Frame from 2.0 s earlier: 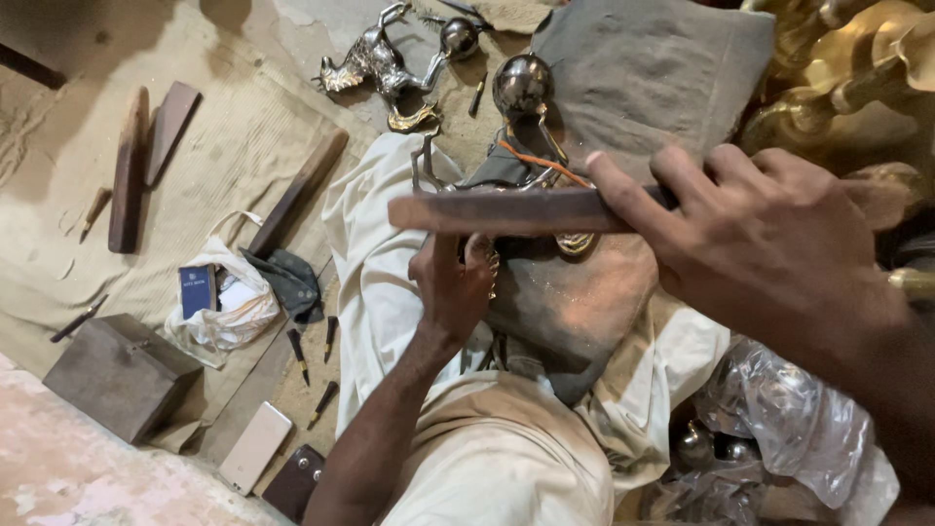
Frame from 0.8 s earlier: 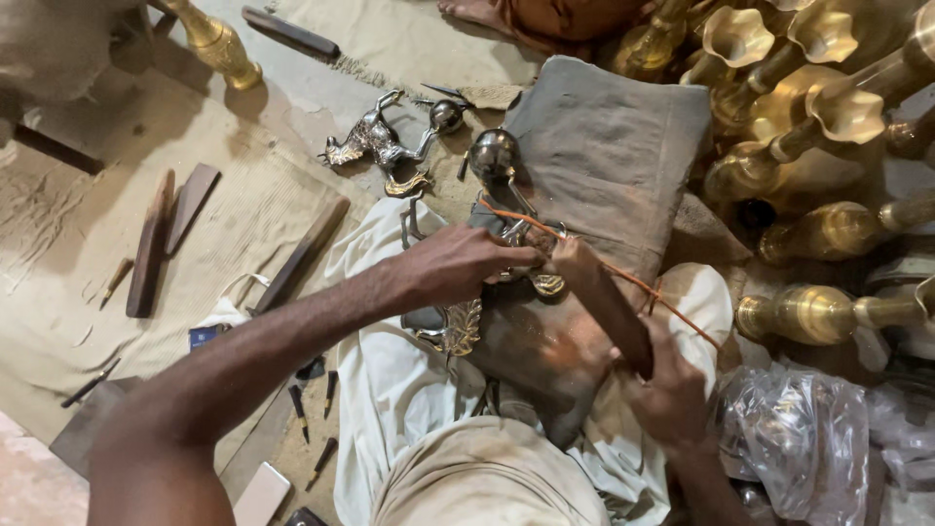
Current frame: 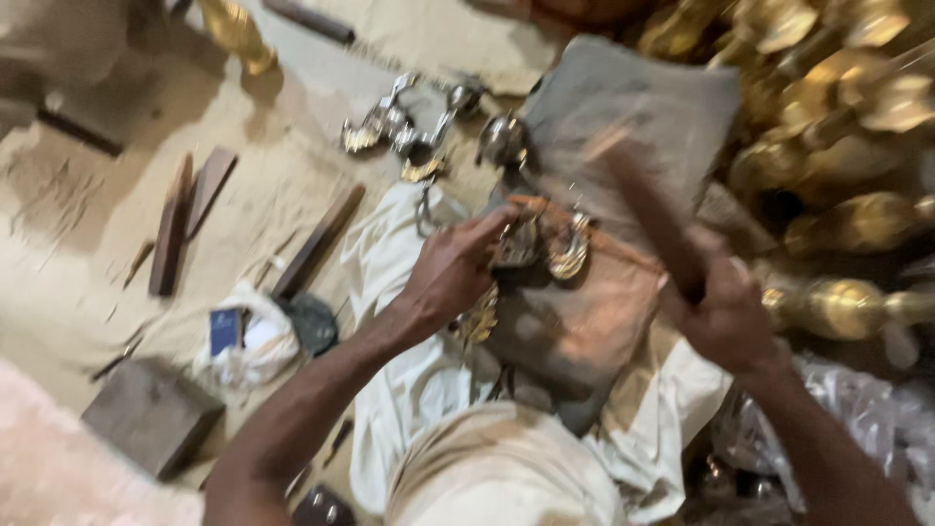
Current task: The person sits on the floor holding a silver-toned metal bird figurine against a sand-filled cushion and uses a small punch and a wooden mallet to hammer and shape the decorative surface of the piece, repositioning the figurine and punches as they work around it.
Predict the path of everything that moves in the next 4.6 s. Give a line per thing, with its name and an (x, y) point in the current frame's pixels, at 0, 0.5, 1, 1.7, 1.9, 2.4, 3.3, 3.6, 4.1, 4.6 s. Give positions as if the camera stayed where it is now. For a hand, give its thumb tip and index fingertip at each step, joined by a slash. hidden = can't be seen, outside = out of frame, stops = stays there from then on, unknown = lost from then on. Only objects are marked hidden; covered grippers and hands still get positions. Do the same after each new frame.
flat wooden mallet stick: (653, 219) (582, 197) (552, 214) (558, 185) (566, 173) (647, 252) (640, 258) (606, 170) (564, 174) (528, 180)
small metal punch: (517, 219) (461, 253) (460, 246) (458, 237) (472, 236) (496, 229) (509, 241) (491, 231) (463, 236) (424, 239)
left hand: (485, 260)/(520, 213) (475, 266)/(463, 239) (465, 258)/(440, 238) (474, 256)/(456, 222) (476, 260)/(467, 214) (489, 254)/(518, 221) (484, 258)/(519, 231) (484, 264)/(495, 221) (468, 265)/(463, 227) (456, 259)/(427, 236)
right hand: (662, 282)/(683, 224) (643, 220)/(640, 182) (599, 204)/(583, 163) (612, 201)/(603, 159) (639, 217)/(626, 177) (654, 321)/(688, 267) (647, 331)/(670, 277) (633, 244)/(661, 188) (619, 219)/(611, 160) (592, 197)/(567, 147)

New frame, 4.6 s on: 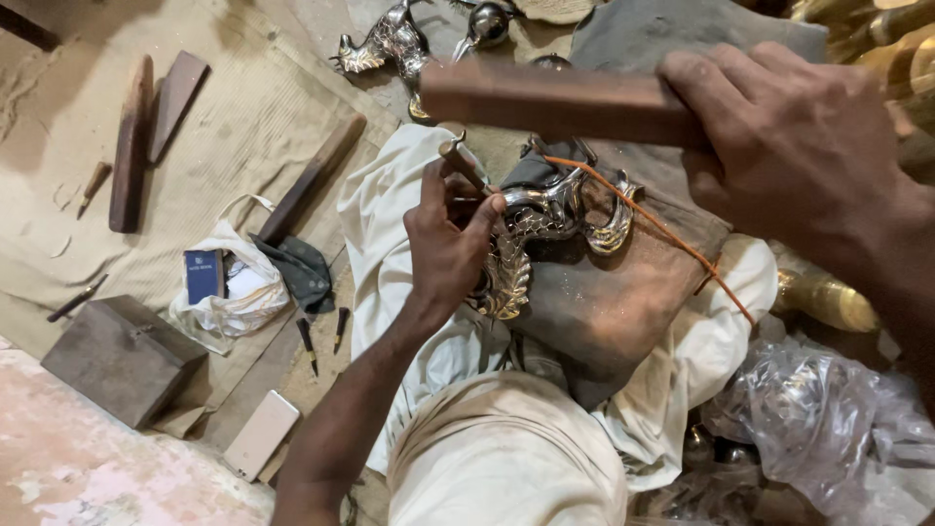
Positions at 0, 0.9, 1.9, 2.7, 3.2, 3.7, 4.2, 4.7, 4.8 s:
flat wooden mallet stick: (614, 107) (639, 115) (698, 255) (740, 173) (647, 136) (599, 44) (609, 63) (679, 101) (667, 159)
small metal punch: (467, 169) (501, 164) (582, 200) (557, 178) (505, 162) (476, 156) (492, 158) (528, 159) (535, 163)
left hand: (502, 197)/(471, 166) (501, 195)/(504, 148) (542, 216)/(597, 182) (530, 203)/(564, 178) (509, 204)/(505, 155) (505, 186)/(474, 160) (508, 195)/(493, 151) (518, 204)/(524, 150) (517, 203)/(533, 151)
right hand: (690, 137)/(677, 69) (699, 144)/(692, 93) (674, 315)/(717, 279) (711, 273)/(738, 206) (719, 185)/(716, 127) (681, 113)/(683, 42) (685, 119)/(676, 49) (735, 201)/(748, 114) (735, 231)/(749, 149)

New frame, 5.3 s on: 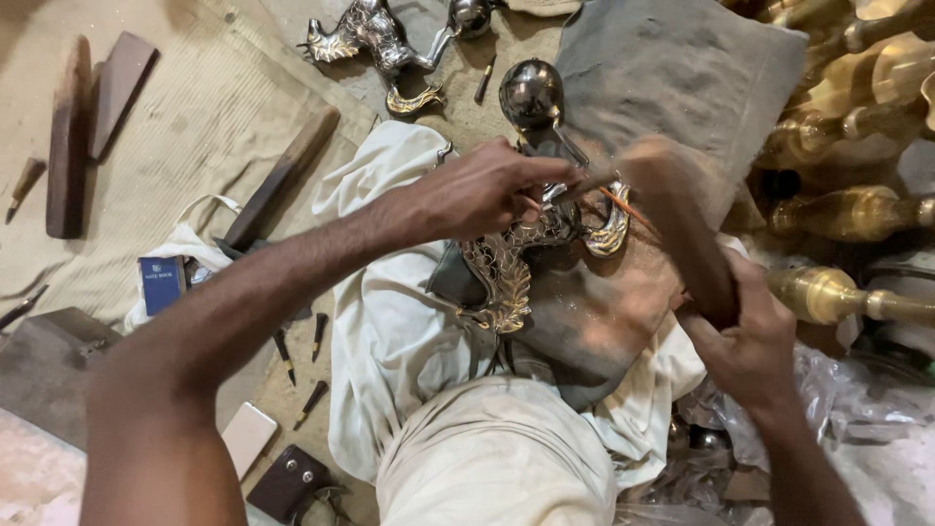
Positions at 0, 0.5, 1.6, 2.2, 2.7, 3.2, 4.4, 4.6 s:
flat wooden mallet stick: (687, 237) (712, 276) (685, 179) (637, 74) (661, 33) (668, 125) (789, 296) (780, 271)
small metal punch: (584, 186) (590, 191) (567, 162) (491, 135) (495, 136) (545, 148) (599, 209) (594, 213)
left hand: (540, 200)/(588, 181) (552, 219)/(595, 190) (537, 194)/(562, 160) (513, 171)/(494, 138) (516, 178)/(497, 133) (527, 183)/(547, 137) (548, 224)/(601, 208) (550, 220)/(605, 207)
right hand: (676, 302)/(721, 249) (672, 328)/(726, 290) (716, 242)/(750, 189) (705, 147)/(701, 72) (720, 98)/(682, 57) (731, 185)/(738, 114) (666, 327)/(698, 325) (669, 318)/(711, 294)

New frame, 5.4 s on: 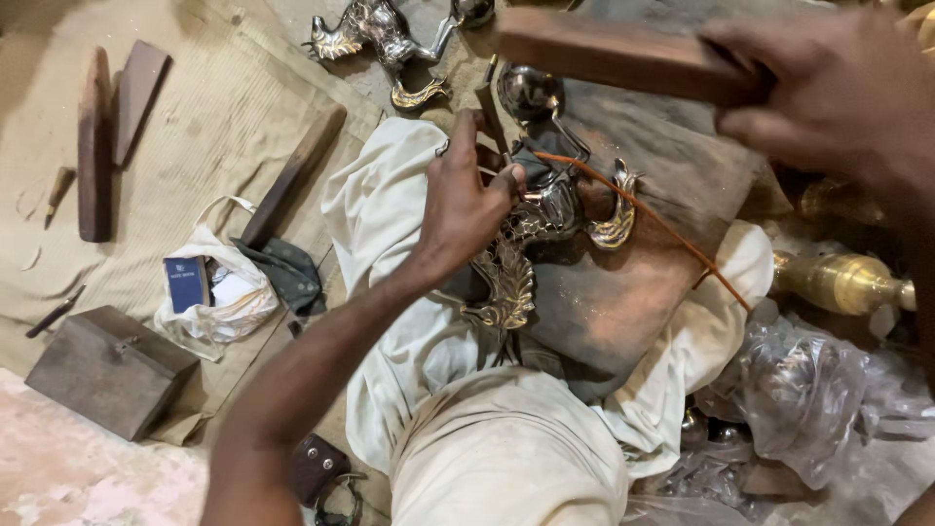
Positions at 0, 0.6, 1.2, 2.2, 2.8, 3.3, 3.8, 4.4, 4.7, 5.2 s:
flat wooden mallet stick: (650, 61) (637, 25) (710, 174) (738, 245) (669, 90) (661, 49) (695, 66) (735, 87) (694, 139) (760, 174)
small metal punch: (495, 126) (512, 119) (594, 154) (570, 124) (529, 133) (494, 137) (521, 133) (544, 128) (566, 135) (584, 148)
left hand: (520, 161)/(494, 119) (535, 160)/(520, 104) (547, 185)/(593, 159) (548, 177)/(584, 100) (532, 176)/(530, 104) (528, 167)/(483, 106) (537, 171)/(525, 101) (551, 169)/(558, 89) (540, 177)/(572, 122) (542, 181)/(585, 132)
right hand: (717, 124)/(719, 41) (714, 99)/(718, 37) (706, 258)/(751, 178) (690, 305)/(746, 270) (752, 136)/(748, 68) (714, 100)/(741, 94) (739, 115)/(750, 90) (761, 144)/(755, 89) (736, 218)/(770, 146) (721, 271)/(756, 213)

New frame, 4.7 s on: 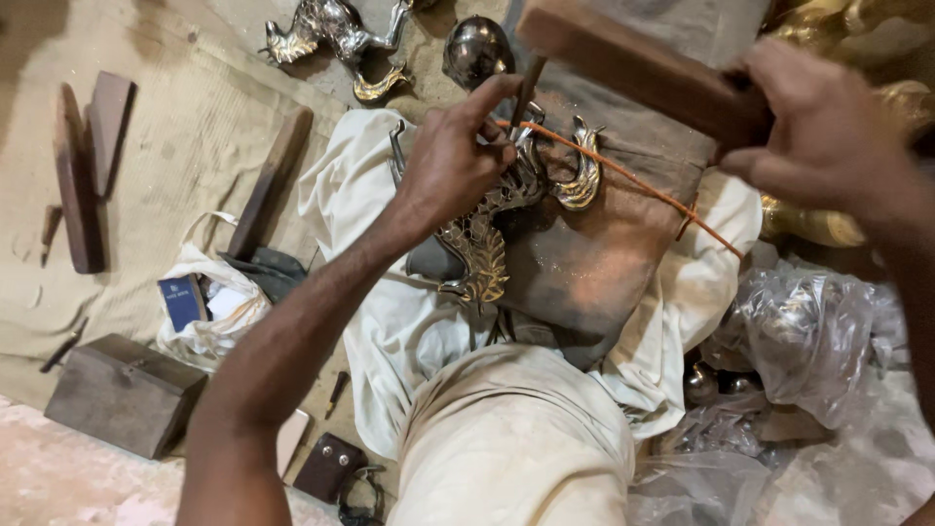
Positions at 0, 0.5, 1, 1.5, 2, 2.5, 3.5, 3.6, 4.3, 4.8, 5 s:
flat wooden mallet stick: (657, 80) (732, 108) (655, 243) (682, 309) (719, 200) (700, 104) (699, 120) (667, 168) (681, 323) (646, 245) (652, 178)
small metal punch: (524, 95) (546, 107) (577, 164) (562, 213) (562, 127) (539, 115) (550, 123) (563, 139) (571, 226) (581, 164) (541, 124)
left hand: (505, 143)/(528, 81) (509, 148)/(545, 90) (529, 172)/(581, 156) (516, 197)/(558, 199) (523, 168)/(563, 114) (500, 151)/(532, 115) (513, 156)/(545, 124) (518, 156)/(559, 132) (523, 210)/(571, 213) (531, 180)/(566, 163) (500, 159)/(535, 125)
right hand: (711, 156)/(735, 75) (704, 215)/(734, 150) (621, 312)/(663, 285) (589, 341)/(635, 320) (668, 271)/(718, 241) (712, 182)/(732, 111) (682, 221)/(728, 153) (670, 252)/(716, 206) (582, 359)/(627, 341) (626, 321)/(667, 277) (673, 273)/(686, 223)

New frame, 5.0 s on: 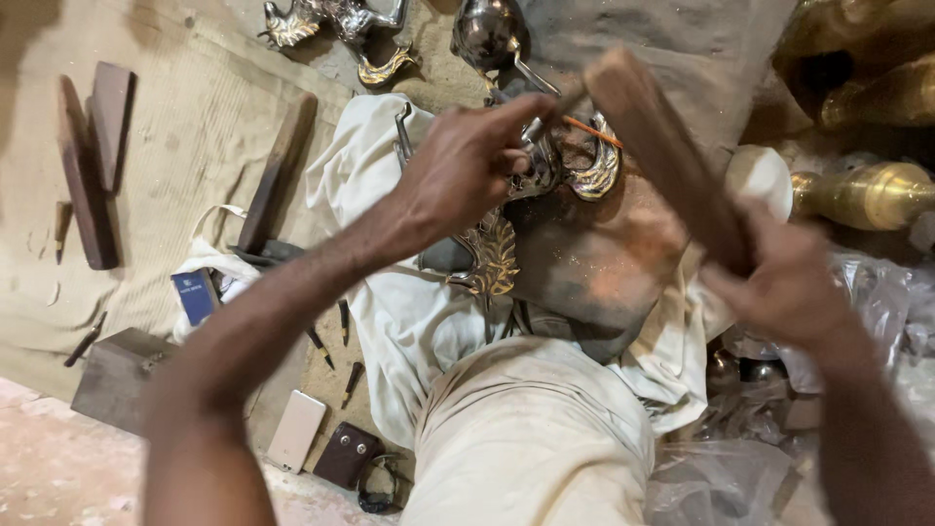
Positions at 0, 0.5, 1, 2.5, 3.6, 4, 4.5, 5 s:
flat wooden mallet stick: (675, 164) (657, 98) (698, 155) (737, 286) (717, 284) (745, 234) (655, 246) (692, 220)
small metal punch: (557, 111) (490, 136) hidden (633, 198) (632, 205) (593, 169) (569, 171) (545, 172)
left hand: (514, 149)/(551, 112) (508, 179)/(475, 111) (618, 507)/(649, 482) (581, 212)/(644, 184) (573, 206)/(635, 194) (528, 195)/(592, 160) (511, 203)/(501, 184) (525, 194)/(555, 161)
right hand: (696, 263)/(711, 210) (756, 176)/(749, 64) (693, 251)/(731, 199) (646, 354)/(699, 321) (637, 348)/(681, 326) (717, 296)/(762, 256) (742, 282)/(751, 223) (739, 267)/(783, 256)

